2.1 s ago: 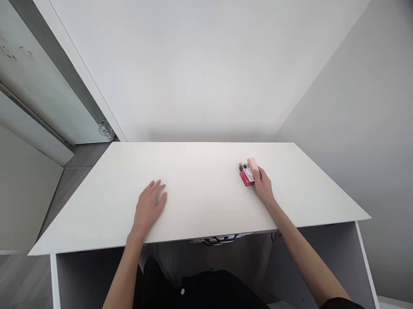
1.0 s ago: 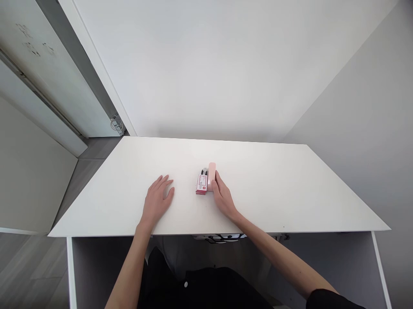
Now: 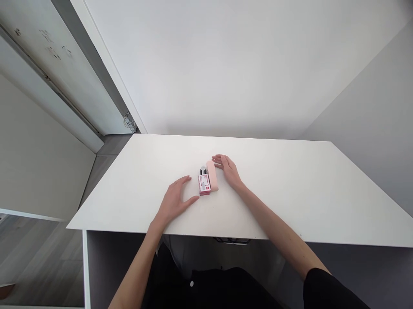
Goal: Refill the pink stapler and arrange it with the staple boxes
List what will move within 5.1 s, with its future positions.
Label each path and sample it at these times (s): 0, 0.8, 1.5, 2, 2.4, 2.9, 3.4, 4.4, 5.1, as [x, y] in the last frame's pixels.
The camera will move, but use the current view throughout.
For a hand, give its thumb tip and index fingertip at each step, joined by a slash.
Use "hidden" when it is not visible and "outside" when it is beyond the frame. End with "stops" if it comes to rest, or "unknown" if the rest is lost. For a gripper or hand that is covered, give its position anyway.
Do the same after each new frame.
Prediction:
red and white staple box: [204, 183] [194, 181] [160, 173] [171, 167] stops
red and white staple box: [205, 191] [195, 189] [156, 178] [162, 175] stops
red and white staple box: [205, 194] [196, 192] [153, 181] [152, 180] [151, 182] [157, 183] stops
left hand: [197, 195]/[190, 177] [195, 193]/[182, 173] [164, 183]/[151, 175] [160, 183]/[145, 174] [159, 184]/[146, 176] [164, 186]/[156, 173] [173, 187]/[174, 173] [190, 168]/[186, 156] [192, 170]/[195, 161]
right hand: [222, 154]/[215, 156] [221, 157]/[215, 159] [220, 158]/[215, 160] [220, 159]/[214, 161] [220, 159]/[214, 161] [219, 159]/[214, 161] [219, 159]/[214, 161] [219, 159]/[214, 160] [206, 179]/[205, 163]

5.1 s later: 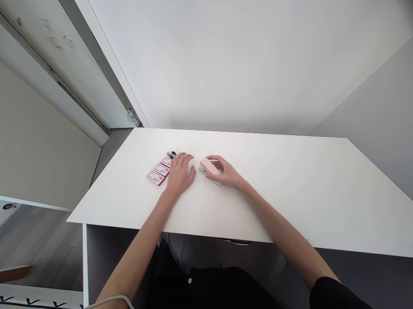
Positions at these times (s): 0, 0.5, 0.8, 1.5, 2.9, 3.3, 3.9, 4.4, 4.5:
left hand: [192, 167]/[195, 157] [201, 172]/[202, 169] [203, 173]/[202, 172] [205, 175]/[204, 174] [204, 175]/[204, 174] [204, 175]/[204, 176] [203, 175]/[206, 176] [206, 178]/[207, 179] [206, 178]/[207, 178]
right hand: [207, 177]/[207, 159] [207, 170]/[206, 165] [207, 170]/[205, 165] [207, 168]/[204, 164] [207, 169]/[202, 164] [207, 170]/[201, 165] stops

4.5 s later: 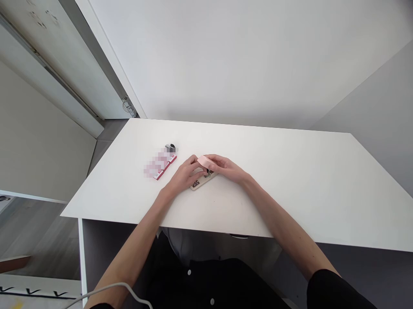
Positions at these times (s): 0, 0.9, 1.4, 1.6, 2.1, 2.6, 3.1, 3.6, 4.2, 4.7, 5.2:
pink stapler: [205, 167] [207, 161] [206, 157] [200, 149] [182, 141] stops
red and white staple box: [153, 172] [153, 172] [153, 172] [153, 172] [153, 172] [153, 172] [153, 173] [153, 174] [185, 175] [181, 179] [181, 175]
silver strip of staples: hidden [181, 155] [180, 157] [185, 156] [190, 159] [196, 164] [203, 162] [201, 164] [193, 181] [193, 182] [194, 175]
left hand: [206, 173]/[206, 173] [178, 148]/[177, 154] [179, 148]/[177, 153] [184, 151]/[182, 154] [189, 155]/[185, 156] [196, 161]/[194, 158] [170, 168]/[164, 160] [164, 179]/[148, 167] [191, 186]/[178, 169] [174, 176]/[171, 174] [177, 176]/[171, 177]
right hand: [209, 166]/[200, 161] [207, 163]/[205, 157] [205, 160]/[204, 153] [198, 150]/[199, 143] [198, 163]/[198, 153] [196, 168]/[195, 163] [203, 163]/[202, 160] [200, 166]/[199, 163] [194, 183]/[189, 180] [196, 184]/[189, 182] [194, 177]/[192, 173]

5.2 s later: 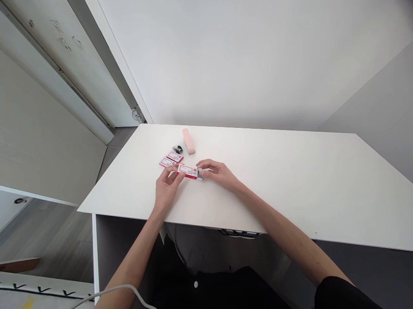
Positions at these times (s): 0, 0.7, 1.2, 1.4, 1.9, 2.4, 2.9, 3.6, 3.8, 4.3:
red and white staple box: [188, 172] [186, 169] [192, 173] [194, 175] [191, 179] [163, 175] [160, 173] stops
left hand: [184, 172]/[179, 173] [182, 172]/[176, 172] [188, 176]/[182, 173] [192, 179]/[186, 172] [203, 190]/[194, 168] [171, 179]/[160, 164] [168, 177]/[157, 165] [177, 191]/[168, 198] [173, 192]/[164, 197] [170, 190]/[158, 195]
right hand: [200, 172]/[198, 170] [204, 163]/[199, 162] [201, 175]/[195, 168] [199, 181]/[193, 170] [197, 187]/[190, 170] [197, 179]/[191, 169] [196, 181]/[190, 175] [197, 180]/[201, 184] [196, 180]/[200, 184] [200, 169]/[205, 174]

